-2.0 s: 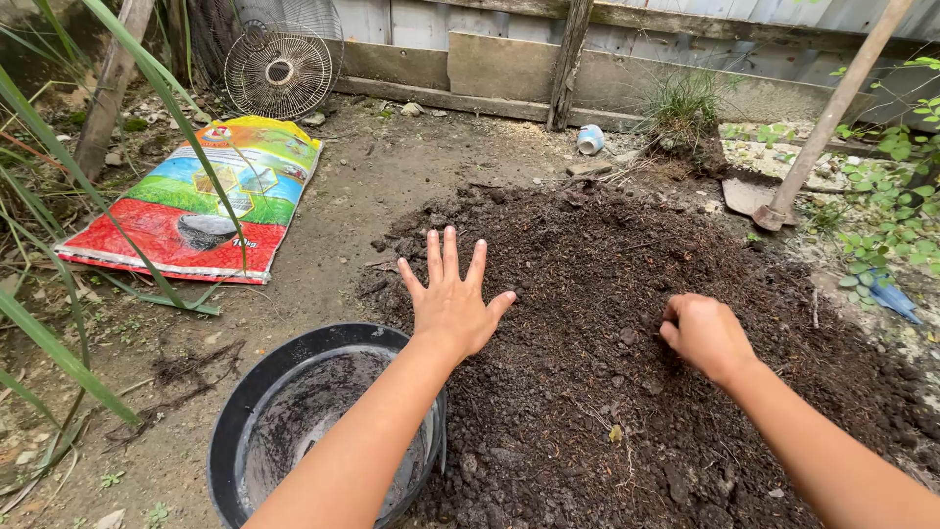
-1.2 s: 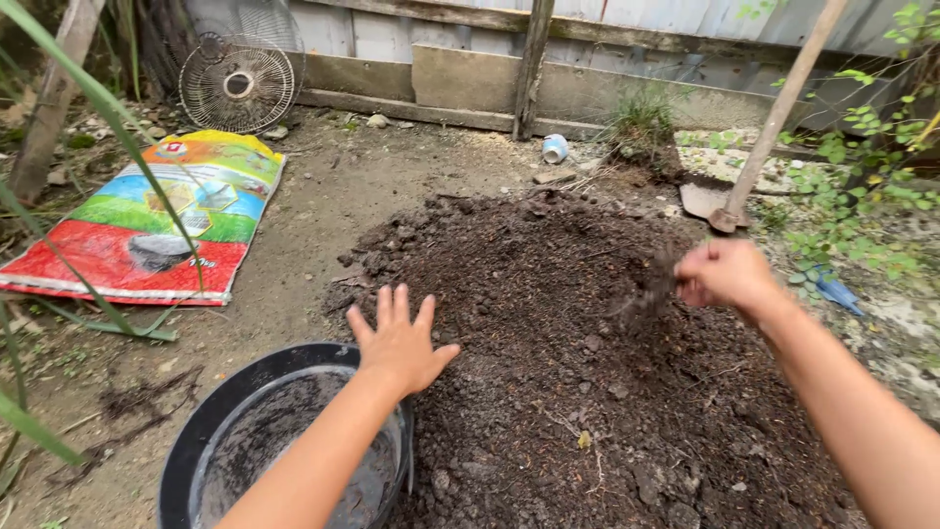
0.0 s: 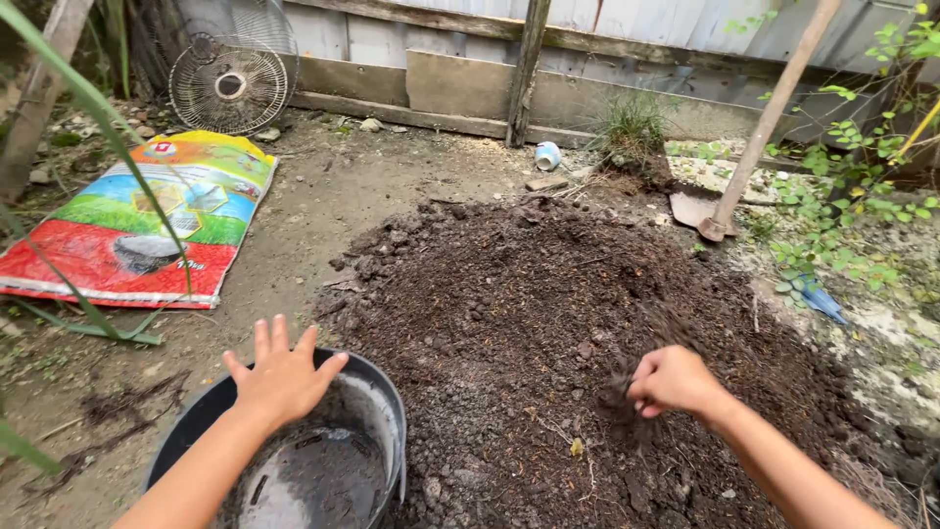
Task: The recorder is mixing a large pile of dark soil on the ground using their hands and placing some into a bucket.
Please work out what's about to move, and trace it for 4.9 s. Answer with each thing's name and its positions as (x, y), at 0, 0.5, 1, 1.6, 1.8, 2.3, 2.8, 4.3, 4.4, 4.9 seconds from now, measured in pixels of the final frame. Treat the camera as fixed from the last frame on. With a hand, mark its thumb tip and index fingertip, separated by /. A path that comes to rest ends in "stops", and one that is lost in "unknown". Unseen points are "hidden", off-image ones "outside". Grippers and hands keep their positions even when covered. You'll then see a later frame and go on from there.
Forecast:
black plastic bucket: (294, 456) (294, 456) (294, 456) (294, 456) (294, 456) (294, 456) (294, 456) (410, 359) (424, 351) (423, 351)
clump of dark tangled roots: (629, 400) (636, 423) (616, 361) (641, 315) (655, 362) (644, 336) (665, 281) (672, 316) (660, 348) (647, 352)
left hand: (344, 359)/(311, 326) (307, 384)/(273, 344) (310, 381)/(275, 344) (310, 381)/(276, 347) (313, 382)/(278, 347) (309, 388)/(277, 350) (306, 392)/(280, 350) (310, 312)/(303, 319) (328, 309)/(321, 318) (332, 311)/(324, 317)
right hand: (635, 391)/(636, 393) (609, 468)/(587, 441) (609, 284)/(613, 289) (668, 273)/(671, 266) (666, 341)/(665, 336) (636, 353)/(648, 343) (653, 265)/(671, 239) (663, 315)/(681, 328) (640, 333)/(657, 348) (634, 349)/(641, 345)

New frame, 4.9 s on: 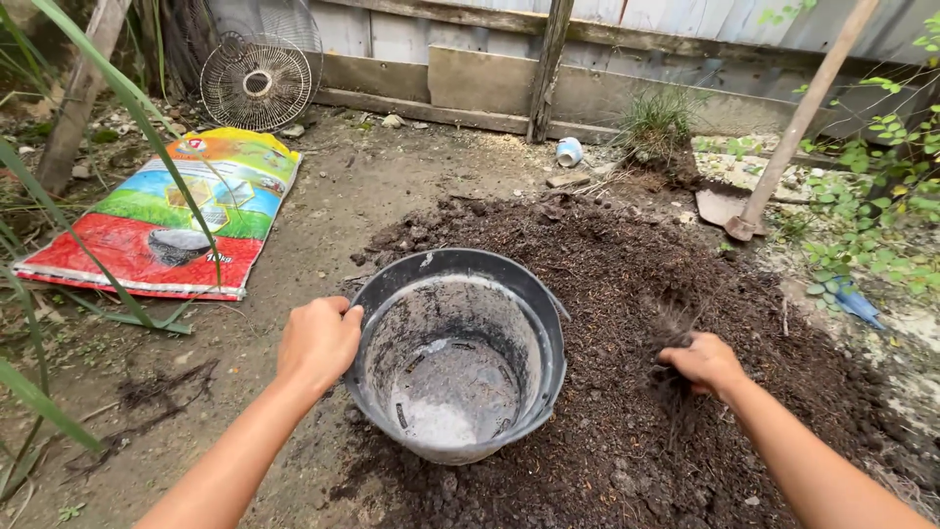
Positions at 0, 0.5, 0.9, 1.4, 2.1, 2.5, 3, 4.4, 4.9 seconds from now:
black plastic bucket: (455, 356) (469, 349) (397, 391) (321, 459) (316, 452) (314, 466) (310, 463) (315, 472) (321, 459)
clump of dark tangled roots: (676, 360) (687, 309) (684, 305) (702, 319) (685, 341) (677, 287) (725, 398) (690, 321) (627, 273)
left hand: (358, 309)/(349, 314) (372, 308)/(365, 304) (293, 334)/(290, 340) (220, 416)/(210, 428) (226, 415)/(228, 415) (236, 388)/(227, 405) (232, 377)/(230, 402) (243, 387)/(229, 396) (232, 382)/(226, 398)
right hand: (661, 356)/(668, 352) (674, 305)/(682, 310) (679, 293)/(688, 301) (699, 289)/(708, 304) (664, 336)/(686, 353) (660, 278)/(668, 284) (704, 395)/(710, 391) (686, 302)/(694, 313) (606, 259)/(610, 266)

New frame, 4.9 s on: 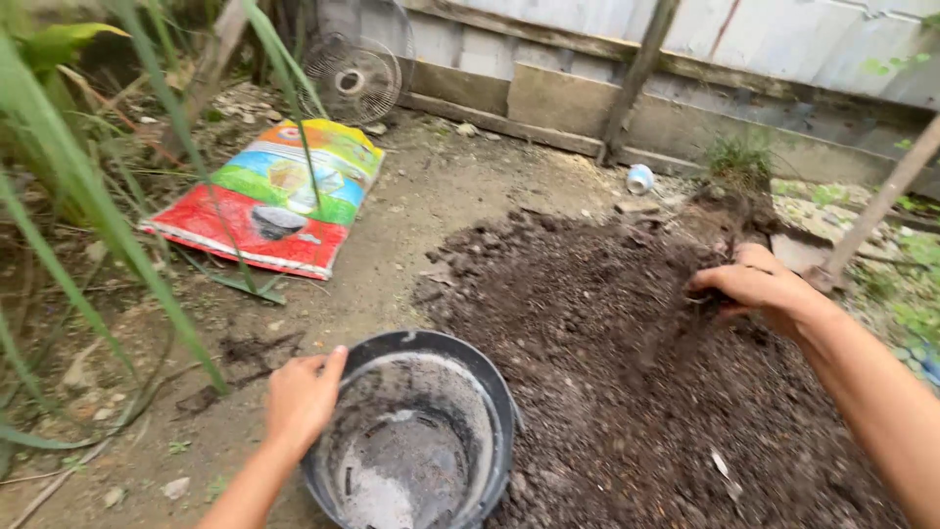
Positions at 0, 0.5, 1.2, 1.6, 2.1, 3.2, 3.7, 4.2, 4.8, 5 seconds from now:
clump of dark tangled roots: (705, 301) (444, 242) (214, 335) stops
left hand: (341, 351)/(328, 366) (353, 374)/(334, 384) (343, 358)/(340, 370) (334, 359)/(331, 365) (339, 355)/(337, 362) (340, 358)/(337, 365) (341, 360)/(340, 369) (331, 362)/(330, 367) (335, 359)/(332, 361) (347, 355)/(336, 351)
right hand: (693, 284)/(695, 292) (426, 218)/(423, 217) (510, 424)/(506, 376) (518, 457)/(516, 411) (591, 391)/(583, 369) (572, 359)/(567, 351) (439, 371)/(425, 366) (498, 430)/(500, 404) (535, 514)/(511, 463) (556, 485)/(534, 444)

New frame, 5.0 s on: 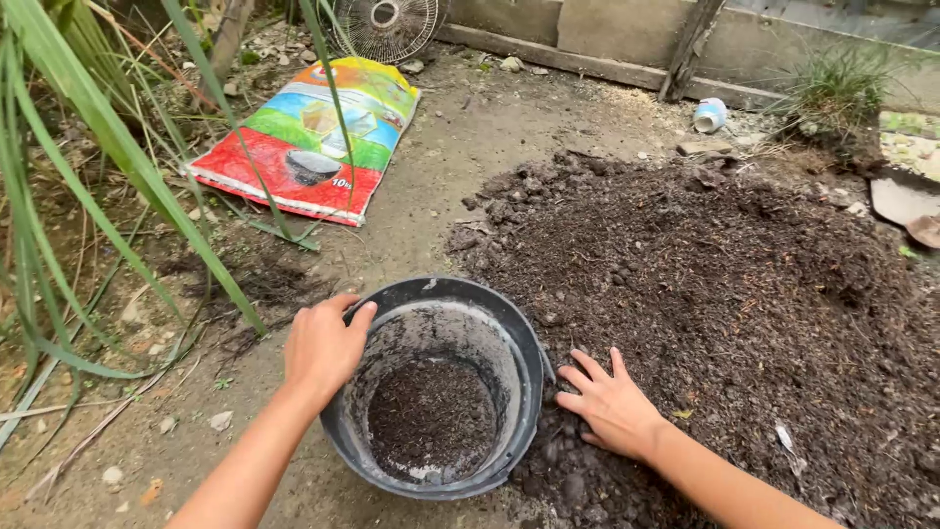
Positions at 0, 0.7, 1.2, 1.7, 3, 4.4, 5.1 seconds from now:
left hand: (368, 306)/(358, 301) (577, 357)/(577, 338) (640, 354)/(599, 277) (619, 333)/(622, 308) (367, 264)/(372, 257) (402, 297)/(392, 277) (396, 306)/(384, 285)
right hand: (585, 443)/(563, 400) (619, 355)/(609, 333) (634, 312)/(608, 321) (628, 292)/(611, 311) (461, 279)/(452, 291) (625, 373)/(621, 345) (477, 296)/(468, 285)

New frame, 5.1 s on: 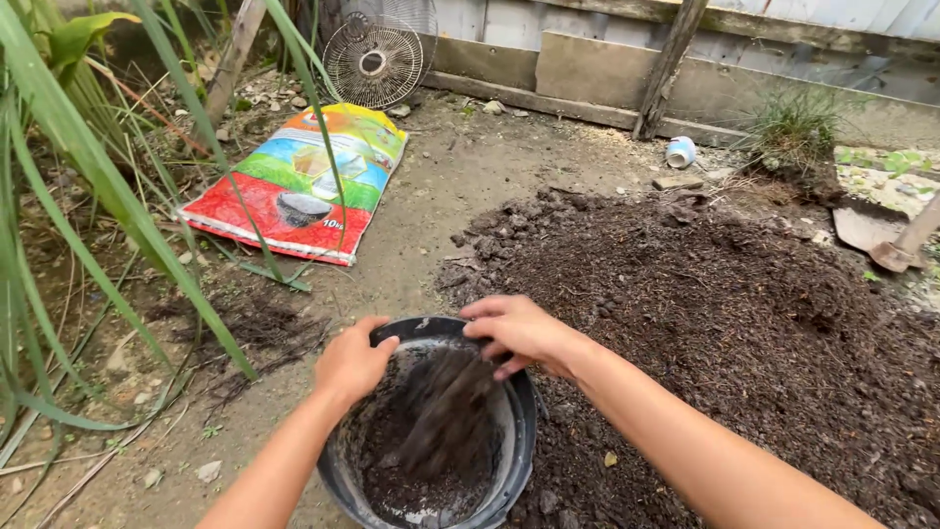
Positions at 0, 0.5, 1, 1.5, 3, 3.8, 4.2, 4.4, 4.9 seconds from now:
black plastic bucket: (429, 426) (432, 407) (429, 406) (428, 400) (428, 402) (432, 278) stops
left hand: (395, 340)/(382, 319) (399, 348)/(387, 321) (397, 343)/(385, 316) (397, 342)/(384, 316) (392, 342)/(392, 341) (433, 282)/(432, 293) (451, 270)/(449, 280) (446, 254)/(445, 274) (439, 241)/(446, 261)
right hand: (475, 327)/(465, 317) (520, 491)/(508, 478) (551, 455)/(525, 428) (572, 388)/(564, 360) (460, 291)/(465, 301) (500, 251)/(504, 226) (474, 261)/(483, 240) (475, 259)/(479, 249) (466, 297)/(460, 256)

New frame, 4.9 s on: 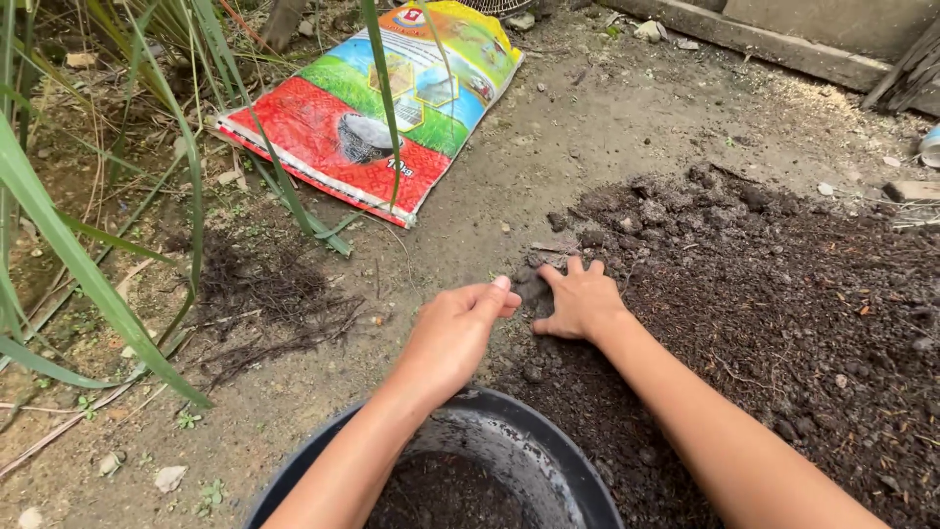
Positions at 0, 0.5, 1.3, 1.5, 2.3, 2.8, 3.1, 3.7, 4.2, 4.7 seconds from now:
black plastic bucket: (448, 473) (448, 473) outside outside outside stops
handful of clumpy dark soil: (538, 294) (542, 318) (620, 341) (575, 410) outside outside outside outside (416, 520) hidden
left hand: (504, 280)/(511, 303) (502, 290)/(507, 311) (430, 400)/(440, 377) (416, 410)/(428, 383) outside outside outside outside outside (349, 519)/(345, 512)
right hand: (533, 334)/(541, 268) (540, 356)/(538, 300) (586, 346)/(574, 318) (523, 413)/(522, 355) outside/(446, 447) (416, 518)/(416, 505) outside/(440, 496) outside outside/(428, 523) outside/(434, 516)

